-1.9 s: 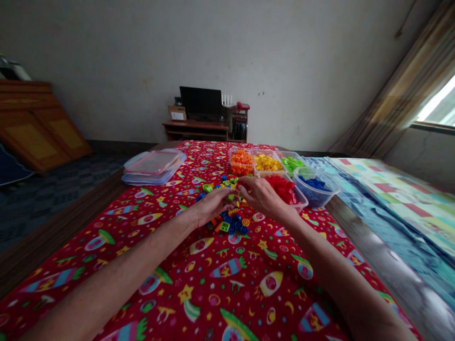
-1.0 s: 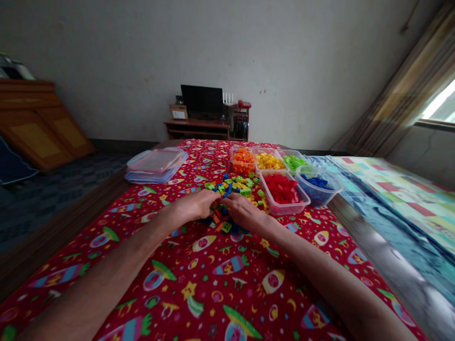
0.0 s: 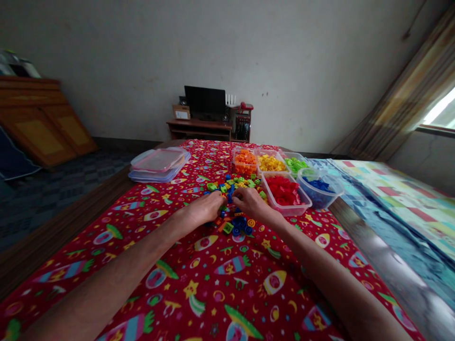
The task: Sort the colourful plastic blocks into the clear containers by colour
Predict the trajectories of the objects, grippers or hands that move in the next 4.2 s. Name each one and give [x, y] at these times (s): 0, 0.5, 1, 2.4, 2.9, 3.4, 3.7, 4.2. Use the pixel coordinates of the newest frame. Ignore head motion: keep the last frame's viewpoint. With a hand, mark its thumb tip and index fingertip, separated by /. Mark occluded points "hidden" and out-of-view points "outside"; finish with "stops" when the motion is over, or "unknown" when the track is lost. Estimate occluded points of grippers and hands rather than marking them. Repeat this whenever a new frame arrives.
small bunch of green blocks: [235, 196] [235, 196] [233, 199] [280, 157] hidden hidden hidden hidden
left hand: [217, 211]/[223, 207] [218, 204]/[226, 205] [216, 204]/[221, 206] [214, 180]/[222, 176] [209, 184]/[217, 181] [216, 189]/[218, 183] [223, 194]/[228, 189] [221, 190]/[227, 188]
right hand: [235, 199]/[231, 201] [232, 196]/[234, 205] [232, 199]/[233, 207] [275, 157]/[276, 162] [290, 143]/[289, 145] [244, 184]/[240, 184] [241, 198]/[230, 194] [237, 200]/[223, 197]

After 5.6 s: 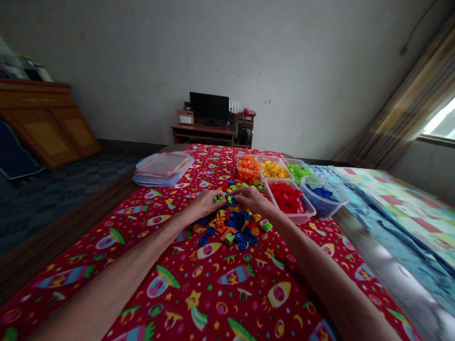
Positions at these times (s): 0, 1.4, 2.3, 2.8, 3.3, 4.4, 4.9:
handful of green blocks: [219, 199] [230, 198] [241, 195] [250, 188] hidden hidden hidden
left hand: [226, 200]/[224, 202] [235, 200]/[231, 206] [242, 195]/[244, 180] [224, 183]/[226, 172] [212, 189]/[215, 186] [215, 188]/[218, 182] [219, 190]/[223, 187]
right hand: [235, 197]/[229, 200] [244, 204]/[234, 201] [239, 188]/[231, 190] [240, 186]/[242, 187] unknown

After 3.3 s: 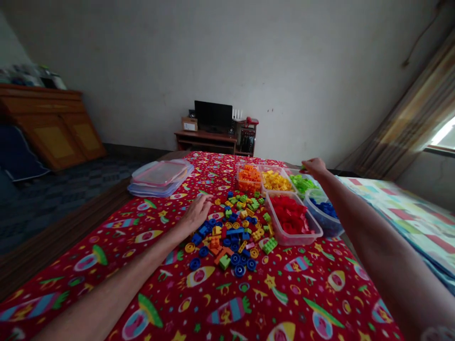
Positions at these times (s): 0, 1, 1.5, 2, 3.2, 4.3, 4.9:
pile of mixed colourful blocks: [232, 232] [232, 232] [233, 239] [233, 237] [233, 237] [233, 237] [230, 241]
left hand: [209, 203]/[213, 199] [213, 202]/[216, 194] [217, 204]/[221, 199] [216, 206]/[221, 201] [217, 207]/[223, 207] [222, 201]/[227, 201] [194, 271]/[203, 257]

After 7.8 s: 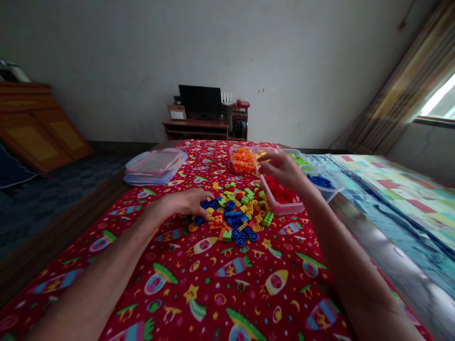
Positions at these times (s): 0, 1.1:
right hand: [260, 164]/[255, 165] [233, 201]/[225, 199]

